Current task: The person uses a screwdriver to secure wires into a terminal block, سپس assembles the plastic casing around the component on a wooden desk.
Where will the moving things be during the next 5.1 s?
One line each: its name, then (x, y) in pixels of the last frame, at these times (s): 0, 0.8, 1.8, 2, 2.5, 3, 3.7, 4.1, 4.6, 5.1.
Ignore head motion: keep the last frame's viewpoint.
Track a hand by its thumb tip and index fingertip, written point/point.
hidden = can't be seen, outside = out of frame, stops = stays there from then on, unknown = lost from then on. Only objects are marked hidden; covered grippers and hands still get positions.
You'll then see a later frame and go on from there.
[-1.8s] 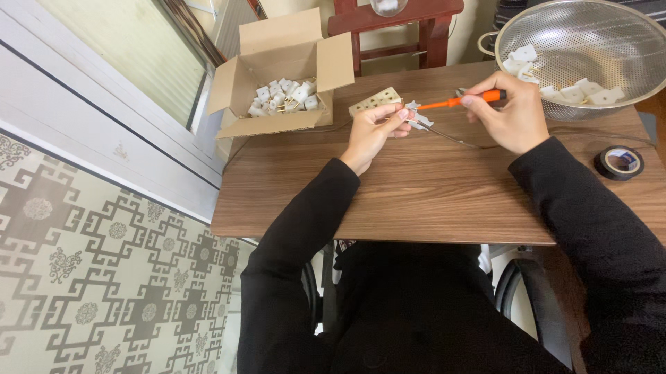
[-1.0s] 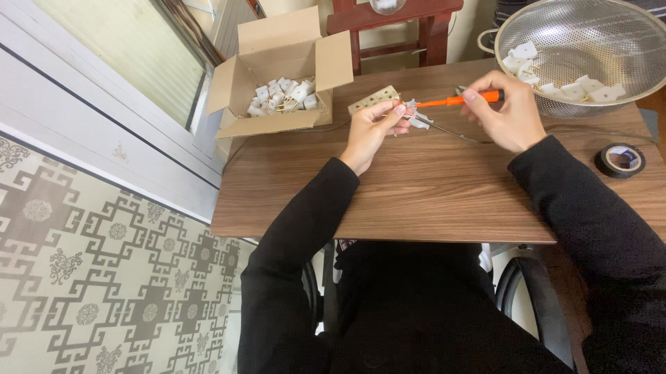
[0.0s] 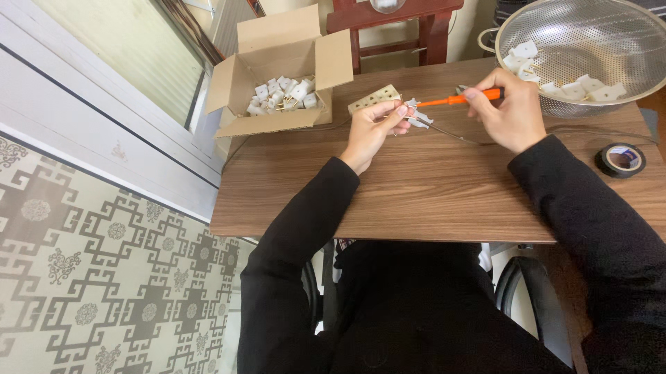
orange screwdriver: (455, 99) (454, 99) (451, 100) (450, 102) (450, 102) (452, 100) (454, 100) (458, 90) (456, 109) (438, 109)
right hand: (465, 89)/(476, 99) (463, 93)/(473, 96) (458, 107)/(460, 96) (454, 109)/(459, 99) (461, 106)/(469, 95) (463, 102)/(470, 99) (458, 101)/(469, 98) (470, 87)/(477, 87) (462, 114)/(458, 102) (445, 109)/(442, 103)

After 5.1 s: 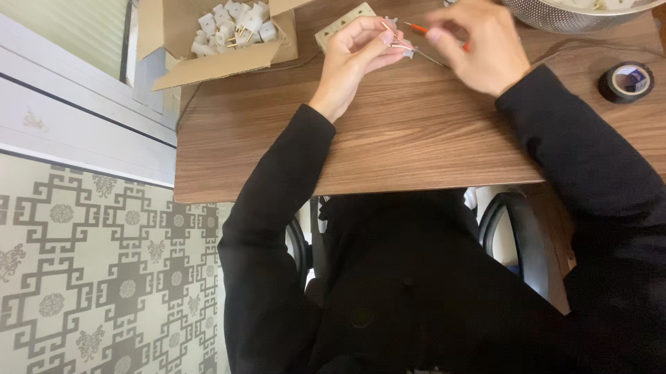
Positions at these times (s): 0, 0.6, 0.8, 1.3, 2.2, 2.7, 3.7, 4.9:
left hand: (392, 36)/(394, 31) (407, 52)/(406, 24) (404, 48)/(407, 42) (402, 45)/(407, 37) (403, 47)/(407, 45) (406, 51)/(411, 48) (408, 49)/(413, 42) (408, 44)/(417, 42)
right hand: (430, 29)/(427, 21) (417, 48)/(419, 51) (417, 47)/(419, 51) (419, 44)/(420, 49) (421, 48)/(421, 54) (422, 50)/(423, 60) (415, 48)/(418, 52) (454, 30)/(459, 19)

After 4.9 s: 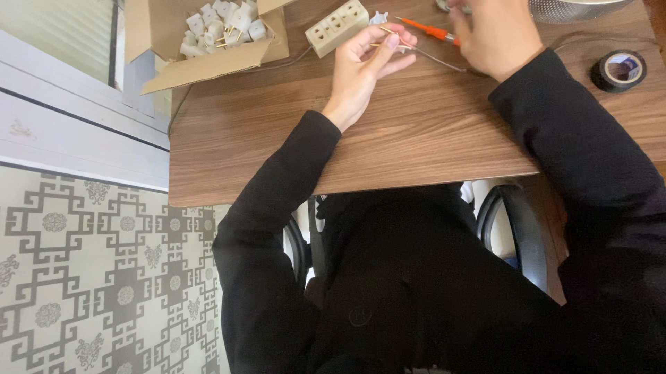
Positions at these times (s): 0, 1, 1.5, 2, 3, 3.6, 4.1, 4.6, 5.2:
orange screwdriver: (439, 33) hidden hidden (430, 17) (445, 17) (435, 17) stops
brown cord with brass plug pins: (407, 46) (387, 36) (388, 37) (393, 47) (396, 54) (395, 49) (400, 36) (414, 17) outside
left hand: (398, 38)/(407, 36) (376, 23)/(384, 19) (378, 25)/(385, 21) (382, 32)/(391, 34) (389, 38)/(398, 35) (386, 35)/(393, 33) (399, 33)/(404, 24) (320, 33)/outside (372, 36)/(366, 35)

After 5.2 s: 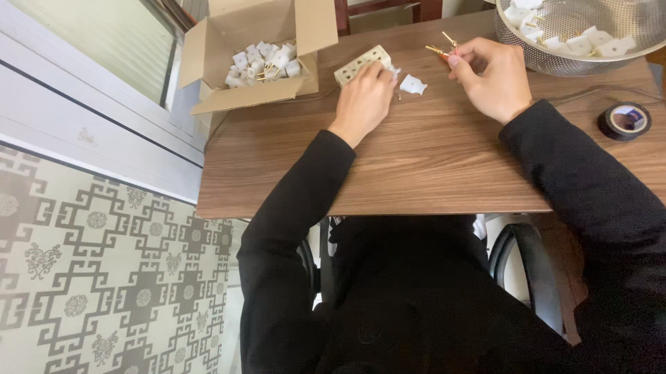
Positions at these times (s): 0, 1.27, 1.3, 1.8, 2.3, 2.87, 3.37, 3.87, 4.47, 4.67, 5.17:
brown cord with brass plug pins: (447, 50) (438, 60) (438, 61) (441, 60) (441, 57) hidden hidden hidden (440, 61) (434, 71) (422, 103)
white plastic plug casing half: (392, 72) (413, 81) (413, 81) (387, 87) (381, 87) (381, 87) (381, 87) (388, 88) (405, 94) (423, 127) (425, 127)
white plastic plug casing half: (413, 85) (413, 85) (413, 85) (413, 85) (430, 91) (409, 65) (434, 91) (432, 83) stops
left hand: (395, 79)/(389, 78) (406, 89)/(408, 66) (406, 89)/(408, 65) (378, 81)/(381, 74) (432, 99)/(431, 83) (411, 78)/(401, 59) (416, 104)/(431, 95) (381, 84)/(378, 83) (397, 96)/(403, 90) (420, 122)/(422, 118) (407, 106)/(409, 97)
right hand: (453, 57)/(451, 63) (443, 60)/(445, 67) (444, 61)/(445, 67) (449, 63)/(451, 70) (452, 56)/(452, 64) (460, 52)/(470, 57) (462, 49)/(482, 68) (458, 56)/(467, 69) (454, 59)/(459, 73) (444, 71)/(443, 76) (436, 99)/(429, 100)

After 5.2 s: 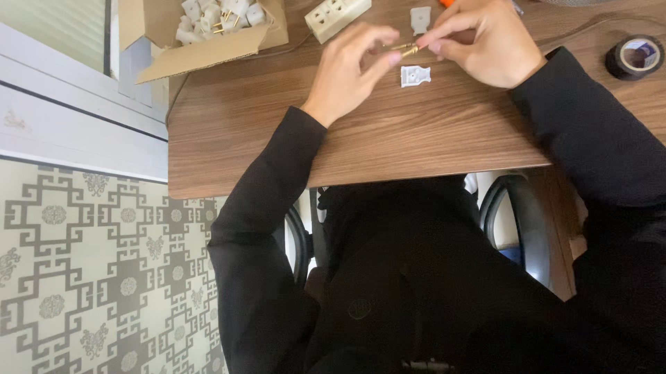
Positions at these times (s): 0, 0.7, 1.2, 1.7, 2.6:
brown cord with brass plug pins: (410, 48) (409, 72) (408, 77) stops
left hand: (393, 53)/(395, 42) (395, 69)/(402, 65) (397, 74)/(404, 72) (390, 74)/(392, 78) (397, 77)/(395, 79)
right hand: (426, 42)/(419, 43) (427, 66)/(418, 67) (422, 75)/(417, 76) (419, 79)/(415, 78) (414, 79)/(414, 72)

